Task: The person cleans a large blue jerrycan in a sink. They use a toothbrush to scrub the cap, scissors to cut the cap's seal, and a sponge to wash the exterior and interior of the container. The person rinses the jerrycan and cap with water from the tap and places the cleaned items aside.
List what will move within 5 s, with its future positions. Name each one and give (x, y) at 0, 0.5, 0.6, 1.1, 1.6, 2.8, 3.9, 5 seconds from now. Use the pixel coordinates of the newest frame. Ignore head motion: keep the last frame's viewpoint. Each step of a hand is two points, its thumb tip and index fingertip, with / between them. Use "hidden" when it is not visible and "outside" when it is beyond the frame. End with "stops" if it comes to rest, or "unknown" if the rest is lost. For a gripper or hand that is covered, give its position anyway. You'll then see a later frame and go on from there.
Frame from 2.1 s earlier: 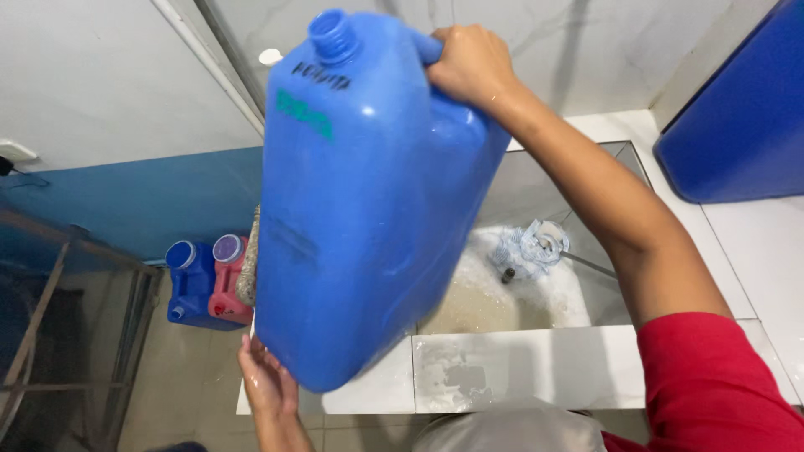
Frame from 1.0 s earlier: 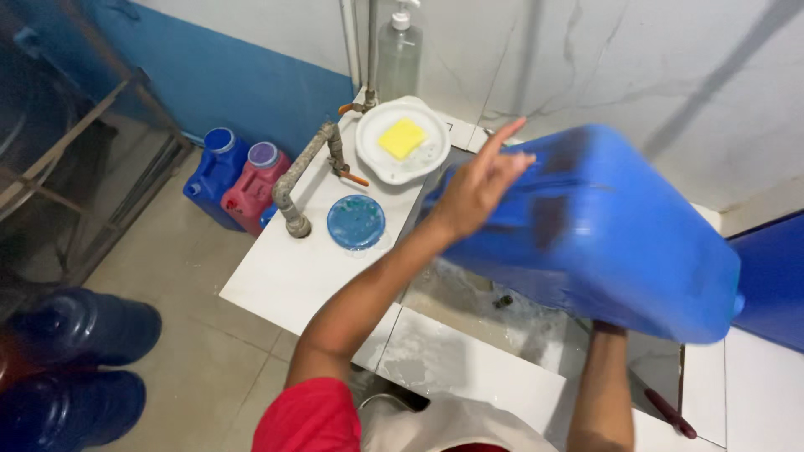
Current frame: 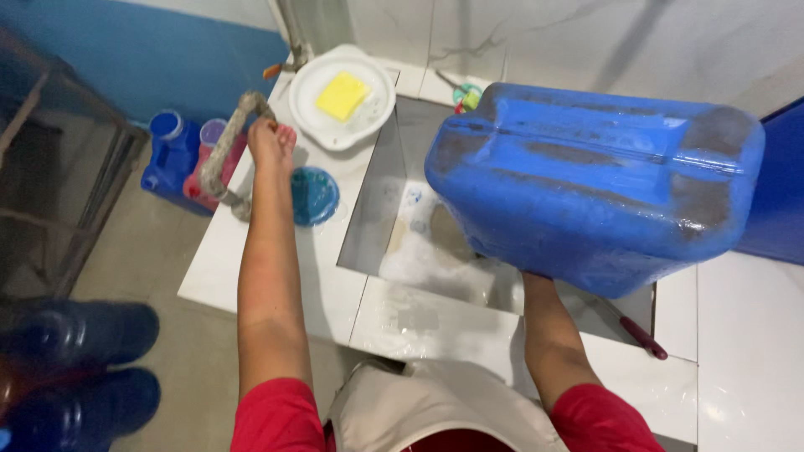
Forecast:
light blue jerrycan with handwriting: (593, 186) (572, 193) (574, 193) (553, 192) (545, 190) (610, 157) (552, 280) (553, 285)
large round blue lid: (312, 196) (312, 196) (312, 196) (312, 196) (312, 196) (312, 196) (412, 162) (491, 156)
orange valve lever on bent pipe: (273, 124) (276, 129) (273, 128) (271, 130) (273, 129) (311, 152) stops
left hand: (266, 117)/(273, 121) (274, 123)/(275, 118) (272, 125)/(271, 119) (277, 130)/(272, 121) (284, 133)/(269, 118) (392, 156)/(388, 137) (385, 134)/(413, 147) (502, 137)/(498, 138)
right hand: (524, 204)/(526, 189) (526, 210)/(526, 197) (528, 211)/(528, 199) (532, 215)/(532, 205) (534, 219)/(533, 209) (583, 225)/(575, 210) (590, 269)/(596, 233) (511, 97)/(502, 105)

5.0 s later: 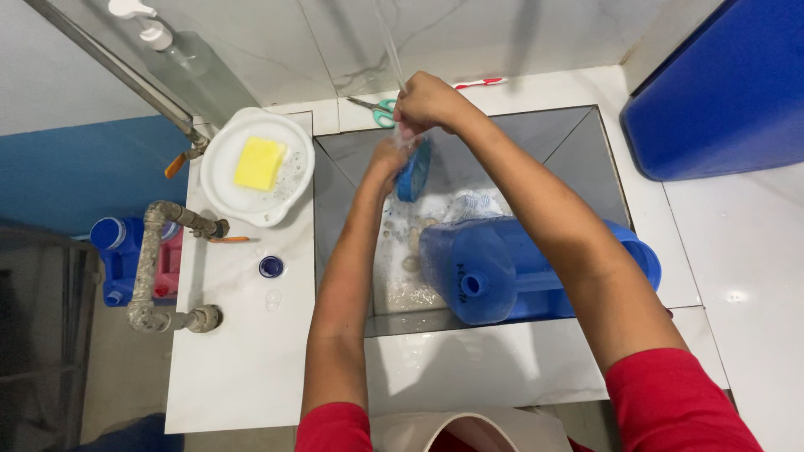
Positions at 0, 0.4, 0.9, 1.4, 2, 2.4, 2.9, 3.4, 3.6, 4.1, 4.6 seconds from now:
large round blue lid: (413, 169) (394, 116) (408, 133) (399, 127) (395, 152) (405, 146) (392, 113) (386, 119) (397, 129) (389, 123) (492, 122)
small dark blue cap: (271, 266) (271, 266) (271, 266) (271, 266) (271, 266) (271, 266) (271, 266) (271, 266) (270, 259) (367, 173) (407, 129)
left hand: (419, 141)/(417, 142) (400, 162)/(404, 156) (221, 151)/(178, 155) (259, 144)/(238, 125) (390, 145)/(394, 137) (382, 122)/(396, 128) (398, 132)/(400, 124) (316, 233)/(313, 226) (286, 268)/(281, 251) (357, 165)/(367, 166) (411, 126)/(412, 117)
right hand: (405, 107)/(400, 118) (420, 160)/(402, 136) (428, 170)/(409, 159) (420, 171)/(403, 159) (390, 109)/(384, 118) (382, 96)/(379, 108) (396, 124)/(386, 111) (403, 156)/(380, 147) (407, 161)/(386, 156) (415, 160)/(391, 155) (523, 112)/(512, 103)

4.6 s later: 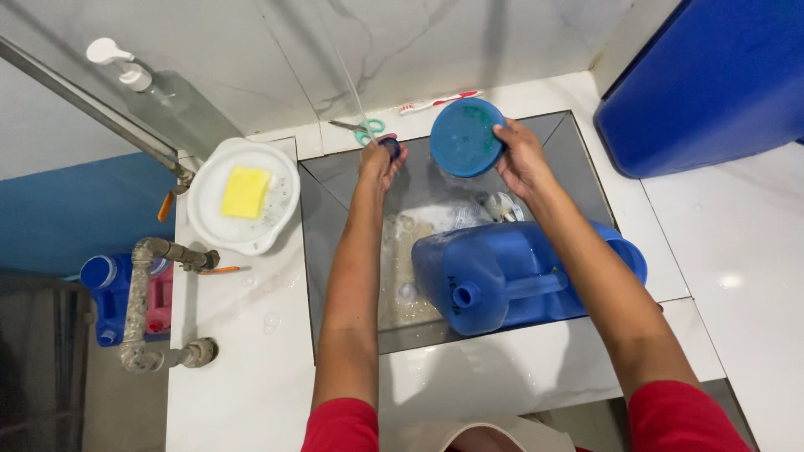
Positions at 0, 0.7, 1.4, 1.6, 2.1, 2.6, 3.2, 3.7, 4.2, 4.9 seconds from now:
large round blue lid: (467, 137) (432, 158) (379, 138) (379, 130) (371, 137) (370, 142) (371, 133) (420, 165) (504, 180) (480, 180)
small dark blue cap: (388, 148) (378, 113) (400, 242) (453, 284) (461, 282) (458, 286) (461, 287) (461, 289) (446, 274) (461, 277)
left hand: (392, 144)/(393, 136) (381, 115)/(383, 101) (405, 249)/(404, 235) (461, 291)/(449, 278) (475, 282)/(453, 289) (467, 277)/(446, 276) (473, 283)/(450, 283) (474, 303)/(454, 283) (465, 267)/(445, 272) (469, 293)/(462, 273)
right hand: (496, 125)/(486, 117) (437, 162)/(433, 153) (396, 177)/(380, 172) (397, 174)/(375, 169) (396, 173)/(376, 169) (397, 178)/(377, 173) (394, 177)/(379, 173) (419, 153)/(415, 147) (494, 203)/(509, 190) (476, 199)/(488, 187)

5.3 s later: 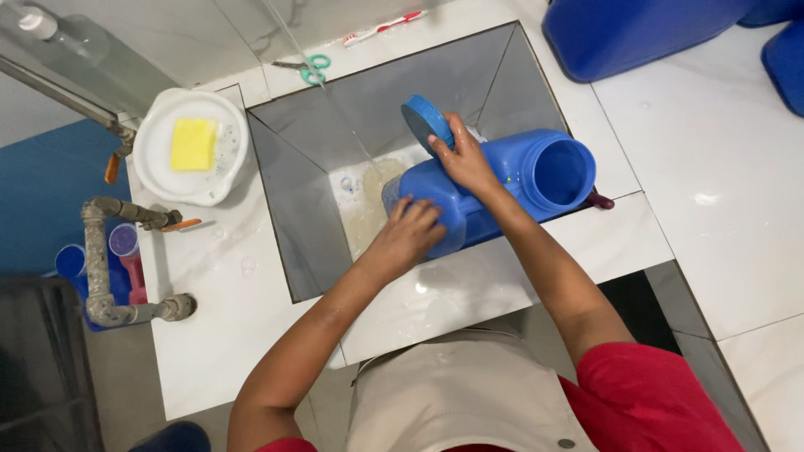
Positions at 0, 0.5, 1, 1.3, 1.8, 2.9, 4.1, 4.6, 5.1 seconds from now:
light blue jerrycan with handwriting: (490, 188) (490, 188) (490, 188) (490, 188) (490, 188) (480, 192) (467, 198) (701, 53) outside
large round blue lid: (427, 126) (396, 169) (362, 169) (315, 161) (347, 136) (553, 172) (534, 169) outside hidden
small dark blue cap: (422, 217) (414, 219) (414, 219) (414, 219) (414, 219) (414, 219) (414, 219) outside hidden
left hand: (429, 240)/(434, 215) (426, 252)/(413, 225) (417, 242)/(423, 224) (311, 162)/(298, 160) (319, 115)/(333, 119) (492, 200)/(493, 192) (470, 177)/(469, 160) outside outside
right hand: (430, 136)/(436, 119) (412, 166)/(398, 156) (347, 131)/(352, 144) (290, 91)/(301, 112) (314, 90)/(317, 101) (537, 209)/(537, 154) (591, 152)/(578, 181) (616, 200)/(677, 159) (610, 142)/(720, 118)

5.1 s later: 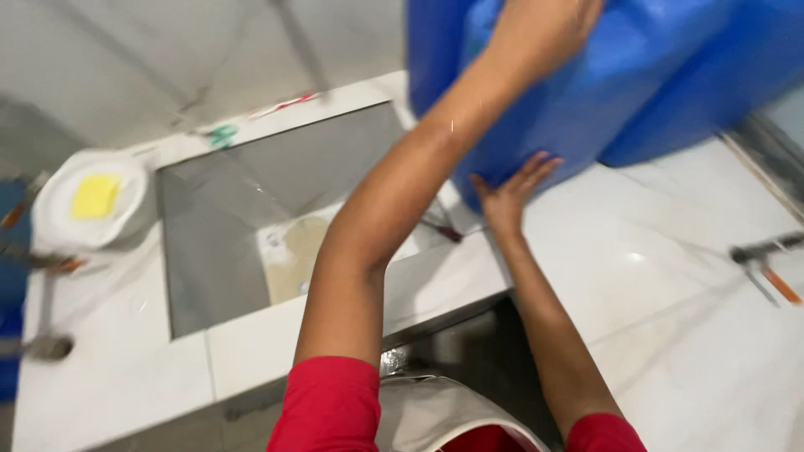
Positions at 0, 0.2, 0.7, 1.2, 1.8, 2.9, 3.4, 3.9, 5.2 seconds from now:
light blue jerrycan with handwriting: (584, 94) (545, 95) hidden hidden hidden hidden (461, 162) stops
deep blue jerrycan with sealed lid: hidden hidden hidden (107, 317) (98, 298) outside outside (329, 195) (366, 223)
small blue cap with printed seal: hidden hidden hidden (120, 336) (111, 336) outside outside (236, 228) (272, 247)
scissors with mint green handles: (217, 136) (217, 136) (217, 136) (217, 136) (217, 136) (217, 136) (217, 136) (217, 136) (235, 130)
left hand: (596, 7)/(588, 5) (433, 134)/(432, 93) outside outside outside outside (168, 360)/(158, 377) (292, 235)/(272, 225) (309, 274)/(301, 255)
right hand: (475, 183)/(548, 162) (489, 160)/(561, 151) (139, 315)/(94, 282) (43, 435)/(42, 416) (157, 292)/(180, 275) outside (213, 234)/(229, 226) (337, 193)/(349, 191) (251, 137)/(262, 128)

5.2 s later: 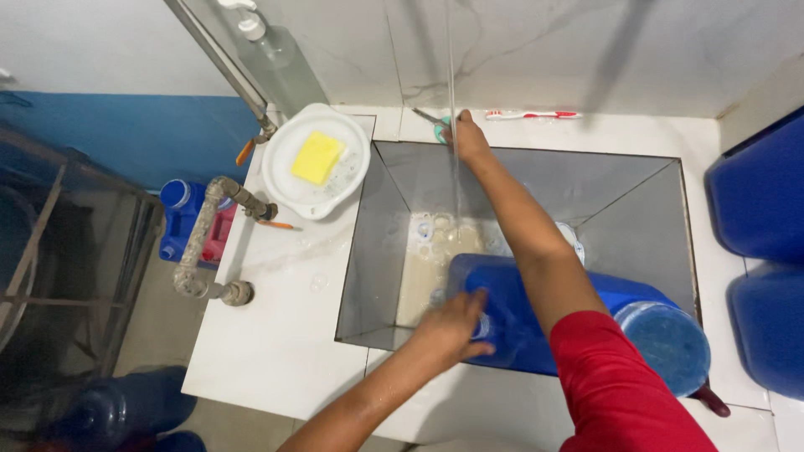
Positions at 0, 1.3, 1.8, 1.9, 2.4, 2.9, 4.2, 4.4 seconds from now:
small blue cap with printed seal: (479, 326) hidden (508, 315) (483, 295) (389, 285) (398, 301) (376, 291) (379, 291)
scissors with mint green handles: (440, 124) (566, 255) (564, 260) (562, 269) (420, 353) (422, 347) (426, 350) (417, 348)
left hand: (482, 338)/(476, 309) (516, 318)/(536, 293) (503, 268)/(500, 275) (489, 270)/(485, 255) (419, 269)/(415, 256) (423, 279)/(420, 264) (379, 231)/(409, 246) (389, 230)/(412, 248)
right hand: (445, 131)/(459, 122) (556, 255)/(575, 241) (557, 255)/(575, 244) (544, 265)/(561, 259) (449, 317)/(434, 350) (451, 314)/(431, 345) (444, 319)/(441, 343) (440, 317)/(432, 349)

